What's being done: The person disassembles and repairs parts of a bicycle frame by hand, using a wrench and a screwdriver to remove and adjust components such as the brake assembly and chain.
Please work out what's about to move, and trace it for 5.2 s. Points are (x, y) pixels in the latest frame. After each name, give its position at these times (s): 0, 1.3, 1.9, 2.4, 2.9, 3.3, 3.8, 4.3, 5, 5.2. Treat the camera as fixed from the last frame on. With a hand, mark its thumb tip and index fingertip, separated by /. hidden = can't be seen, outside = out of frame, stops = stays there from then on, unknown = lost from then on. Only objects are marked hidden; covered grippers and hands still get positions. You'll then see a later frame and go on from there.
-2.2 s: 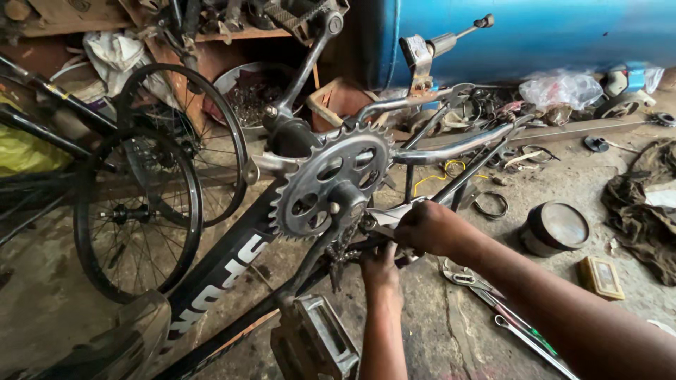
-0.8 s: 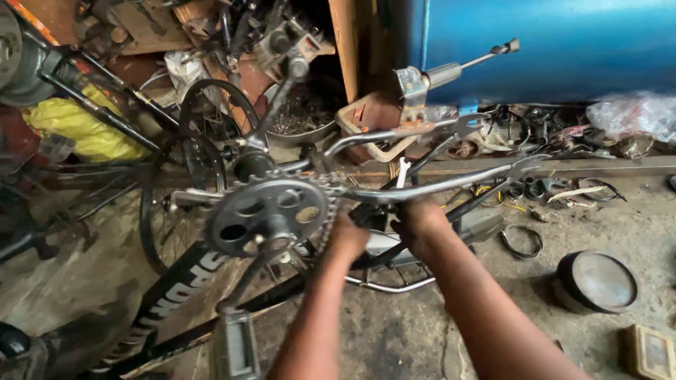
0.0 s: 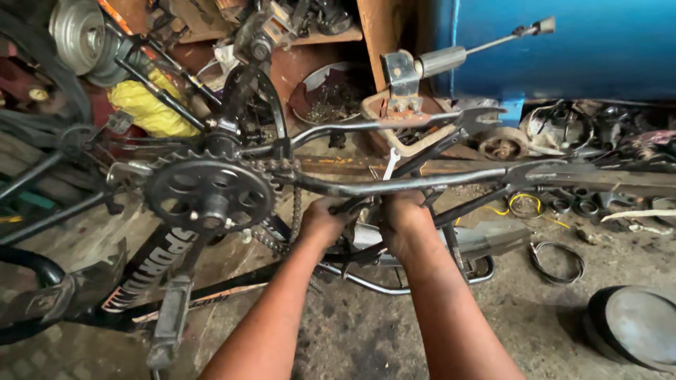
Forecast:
small silver open-ended wrench: (390, 169) (375, 164) (370, 162) (379, 163) (387, 160) (408, 259) (403, 240) (421, 228) hidden hidden
left hand: (353, 215)/(346, 204) (347, 229)/(348, 216) (345, 241)/(354, 210) (367, 224)/(349, 194) (362, 213)/(357, 190) (353, 205)/(353, 191) (348, 203)/(351, 199) (339, 205)/(343, 206) (341, 212)/(337, 201) (344, 209)/(340, 206)
right hand: (387, 183)/(383, 179) (383, 205)/(375, 195) (369, 182)/(365, 185) (381, 192)/(375, 183) (383, 204)/(387, 198) (397, 261)/(412, 245) (393, 247)/(403, 234) (402, 214)/(394, 207) (388, 195)/(376, 193) (392, 195)/(379, 192)

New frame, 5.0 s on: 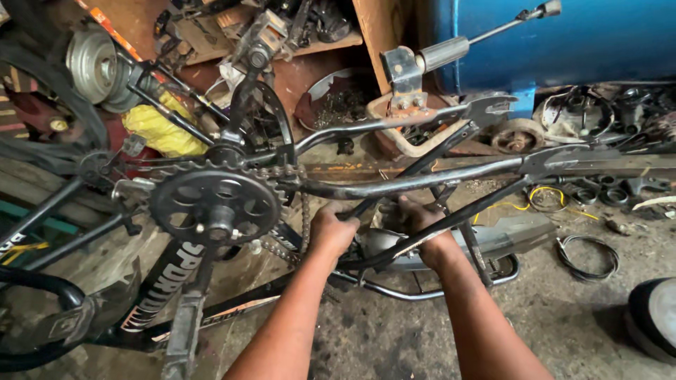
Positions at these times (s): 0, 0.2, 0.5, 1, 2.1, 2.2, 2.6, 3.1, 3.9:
small silver open-ended wrench: hidden hidden hidden hidden (388, 287) (367, 284) (337, 278) (344, 278) (339, 270)
left hand: (355, 220)/(351, 210) (359, 217)/(354, 214) (366, 220)/(357, 218) (364, 221)/(359, 218) (369, 276)/(375, 272) (372, 273)/(377, 268) (355, 271)/(369, 261) (358, 271)/(372, 261) (395, 271)/(396, 261)
right hand: (402, 200)/(390, 199) (406, 199)/(392, 197) (410, 196)/(395, 197) (414, 191)/(402, 192) (402, 295)/(418, 303) (381, 290)/(391, 301) (346, 285)/(351, 273) (353, 286)/(355, 270) (346, 281)/(351, 297)

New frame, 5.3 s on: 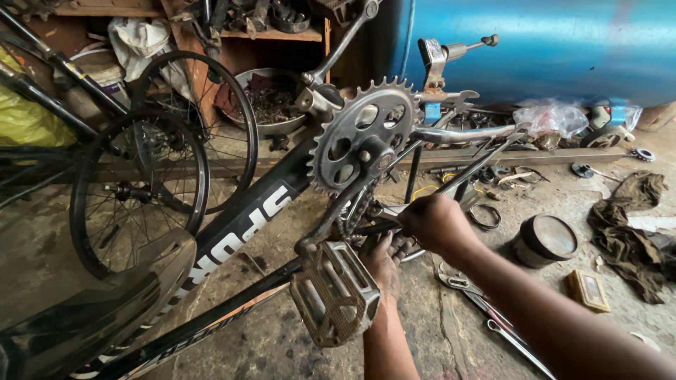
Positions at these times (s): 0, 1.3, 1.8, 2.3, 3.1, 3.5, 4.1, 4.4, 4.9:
small silver open-ended wrench: (389, 216) (382, 222) (390, 217) (383, 217) (388, 215) (373, 223) (364, 225) (383, 214) (377, 221)
left hand: (387, 234)/(386, 224) (384, 235)/(388, 227) (386, 234)/(390, 226) (396, 239)/(395, 228) (389, 233)/(390, 225) (389, 234)/(389, 223) (370, 236)/(379, 227) (383, 231)/(384, 221) (379, 231)/(390, 225)
right hand: (402, 218)/(404, 225) (382, 241)/(374, 248) (407, 224)/(402, 237) (392, 235)/(389, 241) (404, 221)/(405, 234) (375, 246)/(372, 255) (371, 237)/(371, 246) (393, 219)/(401, 229) (384, 238)/(387, 245)

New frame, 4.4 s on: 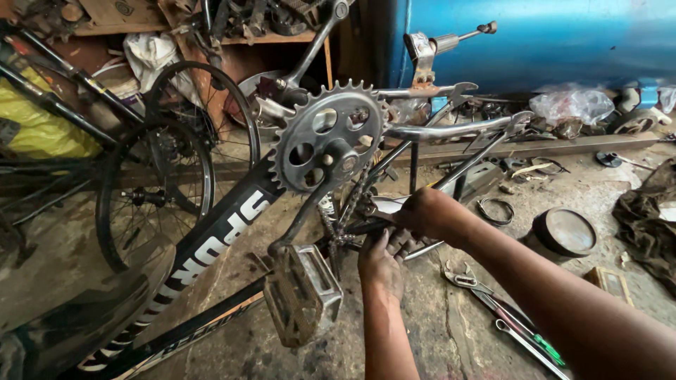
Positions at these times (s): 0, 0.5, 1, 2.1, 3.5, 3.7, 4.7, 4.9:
small silver open-ended wrench: (382, 214) (378, 221) (389, 219) outside (59, 365) (95, 329) (62, 323) (79, 311)
left hand: (385, 231)/(387, 221) (384, 230)/(395, 224) (311, 267)/(317, 258) outside outside outside outside outside
right hand: (392, 219)/(402, 229) (385, 238)/(389, 245) (374, 245)/(376, 244) outside outside (105, 355)/(99, 358) (61, 341)/(45, 339) (83, 332)/(74, 337)

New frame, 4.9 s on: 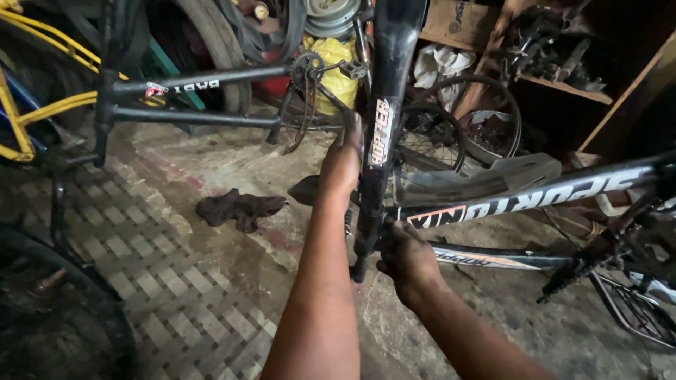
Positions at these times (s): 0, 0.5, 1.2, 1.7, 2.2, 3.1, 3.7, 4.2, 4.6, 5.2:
left hand: (353, 117)/(352, 122) (361, 127)/(367, 127) (357, 120)/(360, 125) (360, 125)/(359, 122) (360, 121)/(359, 122) (362, 120)/(361, 125) (363, 121)/(366, 125) (360, 120)/(365, 124) (360, 120)/(360, 120) (362, 123)/(360, 120)
right hand: (393, 228)/(386, 228) (395, 215)/(393, 211) (398, 225)/(393, 221) (387, 228)/(382, 213) (383, 225)/(377, 217) (388, 228)/(389, 213) (383, 236)/(386, 214) (390, 241)/(389, 226) (383, 237)/(389, 216) (386, 222)/(379, 218)

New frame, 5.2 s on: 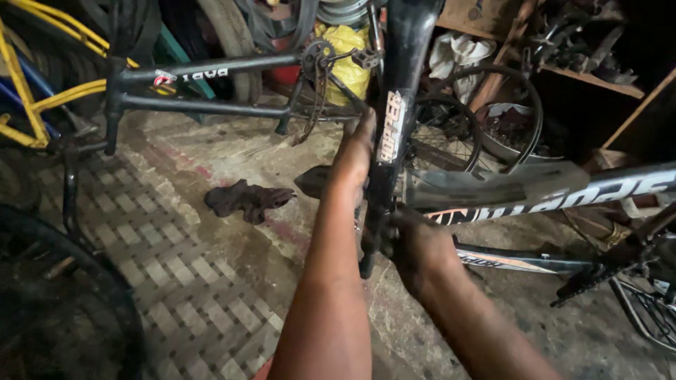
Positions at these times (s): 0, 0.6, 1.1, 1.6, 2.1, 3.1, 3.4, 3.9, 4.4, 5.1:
small silver open-ended wrench: (396, 210) (393, 215) (395, 217) (399, 220) (399, 220) (386, 221) (403, 243) (398, 240) (381, 216) (400, 222)
black Sportonix bicycle frame: (594, 190) (594, 190) (594, 190) (594, 190) (594, 190) (594, 190) (594, 190) (616, 200) (636, 200) (615, 200)
left hand: (372, 114)/(369, 111) (370, 114)/(368, 114) (369, 111)/(369, 111) (369, 116)/(368, 115) (367, 115)/(366, 117) (346, 113)/(368, 122) (335, 153)/(345, 113) (373, 140)/(364, 146) (399, 92)/(379, 120) (390, 76)/(380, 124)
right hand: (394, 218)/(386, 214) (390, 229)/(392, 208) (397, 229)/(389, 210) (393, 237)/(397, 213) (397, 238)/(399, 216) (382, 241)/(391, 218) (392, 252)/(390, 245) (404, 260)/(394, 254) (381, 239)/(376, 219) (413, 229)/(409, 230)

